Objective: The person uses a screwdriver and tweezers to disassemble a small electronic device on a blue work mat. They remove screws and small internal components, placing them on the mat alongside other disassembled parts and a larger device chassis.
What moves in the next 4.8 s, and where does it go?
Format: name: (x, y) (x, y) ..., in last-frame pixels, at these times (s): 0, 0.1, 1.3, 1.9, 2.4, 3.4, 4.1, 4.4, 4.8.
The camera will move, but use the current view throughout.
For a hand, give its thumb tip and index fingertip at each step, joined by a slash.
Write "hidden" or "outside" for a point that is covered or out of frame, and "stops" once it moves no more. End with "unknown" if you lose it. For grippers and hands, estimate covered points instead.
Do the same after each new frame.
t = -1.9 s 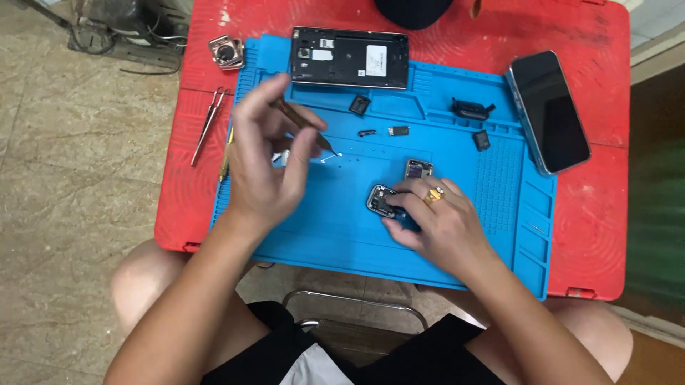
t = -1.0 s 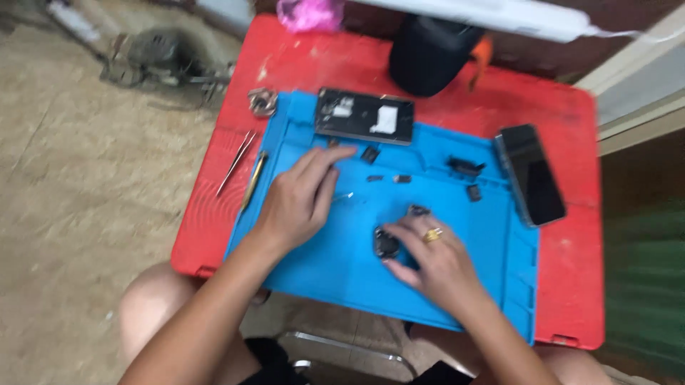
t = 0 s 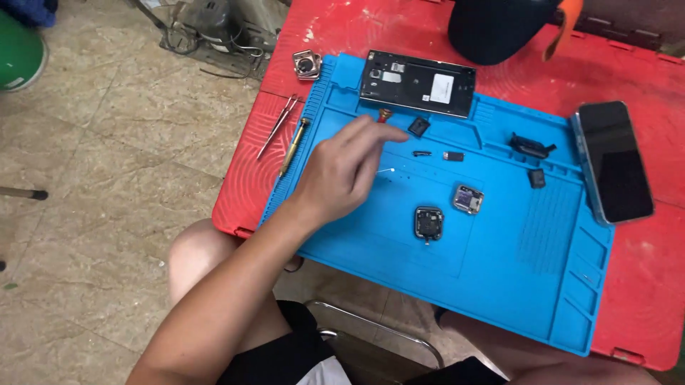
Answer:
bronze screwdriver with red cap: (382, 120) (380, 121) (400, 150) (403, 157) (404, 164) (325, 102) (317, 136) stops
metal tweezers: (277, 126) (277, 126) (277, 126) (277, 126) (277, 126) (277, 126) (287, 107) (278, 97) (360, 160)
left hand: (377, 140)/(409, 139) (372, 140)/(403, 139) (381, 168)/(412, 165) (326, 122)/(356, 109) (406, 180)/(413, 155) (314, 123)/(336, 76) (279, 119)/(272, 112) (275, 115)/(268, 114) (350, 164)/(355, 161)
right hand: outside/(538, 347) (482, 366)/(504, 317) (422, 251)/(427, 212) (426, 249)/(430, 215) (435, 242)/(439, 206) (409, 239)/(436, 204) (415, 243)/(420, 235) (425, 238)/(428, 237) (425, 240)/(430, 232)

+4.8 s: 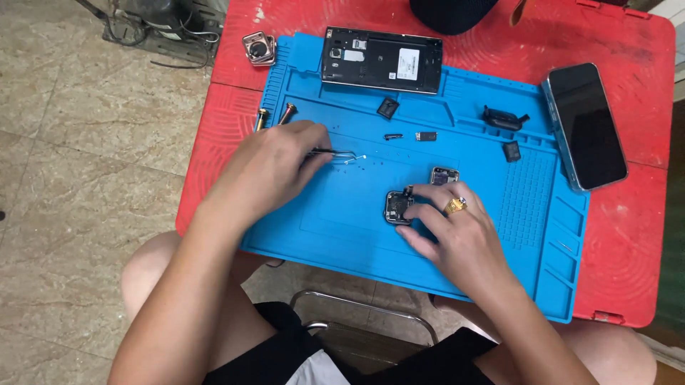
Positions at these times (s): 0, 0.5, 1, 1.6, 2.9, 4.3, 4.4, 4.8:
metal tweezers: (324, 152) (325, 149) (367, 181) (331, 152) (383, 187) stops
thin silver bracket: (355, 158) (355, 158) (355, 158) (355, 158) (395, 193) hidden hidden hidden
left hand: (317, 155)/(323, 151) (314, 148)/(318, 150) (348, 176)/(354, 176) (315, 152)/(321, 153) (366, 182)/(366, 187) stops
right hand: (404, 226)/(408, 217) (401, 227)/(412, 174) (406, 225)/(413, 185) (407, 224)/(415, 190) (402, 221)/(406, 206) (404, 222)/(405, 201) stops

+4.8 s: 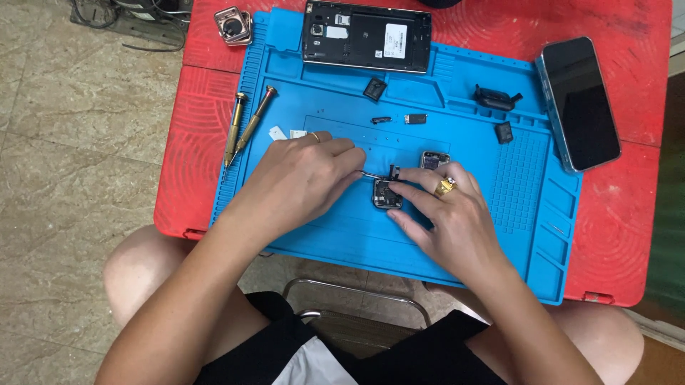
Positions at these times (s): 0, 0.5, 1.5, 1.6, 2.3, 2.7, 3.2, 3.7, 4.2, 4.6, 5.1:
bronze screwdriver with red cap: (253, 123) (253, 123) (253, 123) (253, 123) (252, 54) (272, 68) (328, 104) (325, 104) (374, 154) stops
metal tweezers: (368, 175) (315, 144) hidden hidden hidden (213, 113) stops
left hand: (351, 168)/(354, 172) (323, 143)/(322, 138) (253, 108)/(235, 107) (254, 110)/(236, 108) (257, 66)/(245, 74) (293, 80)/(241, 14) (345, 117)/(320, 53) (341, 117)/(315, 54) (389, 163)/(365, 111) stops

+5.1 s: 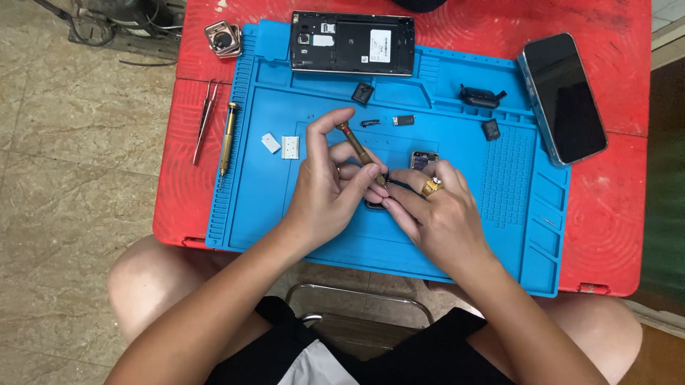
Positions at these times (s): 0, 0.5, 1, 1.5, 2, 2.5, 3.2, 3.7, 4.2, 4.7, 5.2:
bronze screwdriver with red cap: (363, 156) (354, 162) (355, 158) (357, 159) (358, 159) (363, 163) (371, 166) (377, 169) (373, 164) stops
left hand: (376, 168)/(353, 115) (362, 171)/(355, 132) (363, 168)/(360, 130) (364, 168)/(364, 132) (365, 169)/(364, 134) (368, 172)/(372, 137) (382, 180)/(394, 164) (376, 172)/(398, 152) (381, 170)/(403, 144) (378, 166)/(399, 140) (376, 165)/(402, 137)

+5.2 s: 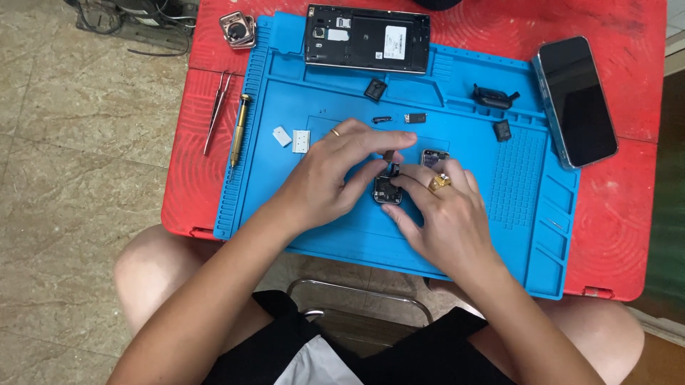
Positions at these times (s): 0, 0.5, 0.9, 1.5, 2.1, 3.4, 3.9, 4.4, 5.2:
bronze screwdriver with red cap: (389, 156) (390, 158) (393, 160) (314, 102) (326, 106) (370, 147) (377, 150) (380, 158) (376, 164)
left hand: (388, 161)/(418, 133) (394, 166)/(420, 137) (393, 166)/(423, 136) (318, 103)/(301, 51) (332, 105)/(312, 48) (371, 140)/(347, 106) (381, 145)/(360, 112) (389, 159)/(369, 124) (391, 167)/(386, 147)
right hand: (389, 205)/(395, 183) (390, 203)/(397, 181) (387, 204)/(397, 182) (395, 210)/(390, 192) (423, 200)/(410, 186) (404, 186)/(405, 175) (401, 188)/(407, 191) (400, 189)/(406, 188) (393, 207)/(392, 197)

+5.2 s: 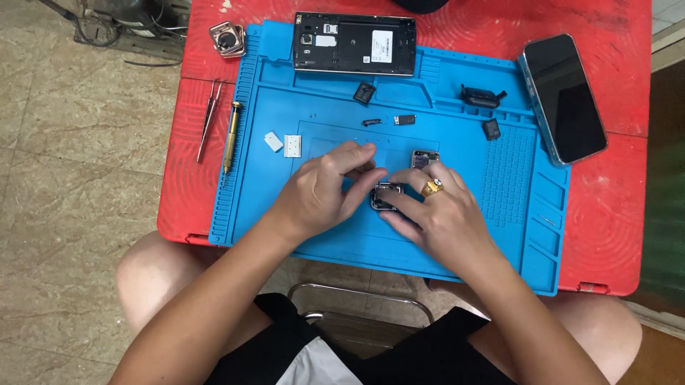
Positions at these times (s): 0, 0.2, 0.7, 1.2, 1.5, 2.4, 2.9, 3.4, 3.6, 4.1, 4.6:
left hand: (380, 168)/(373, 150) (381, 171)/(376, 154) (382, 171)/(378, 157) (384, 174)/(384, 162) (391, 181)/(400, 170) (383, 180)/(388, 161) (381, 181)/(391, 167) (377, 182)/(389, 171) (382, 180)/(399, 170) (378, 183)/(399, 167) (380, 183)/(403, 171)

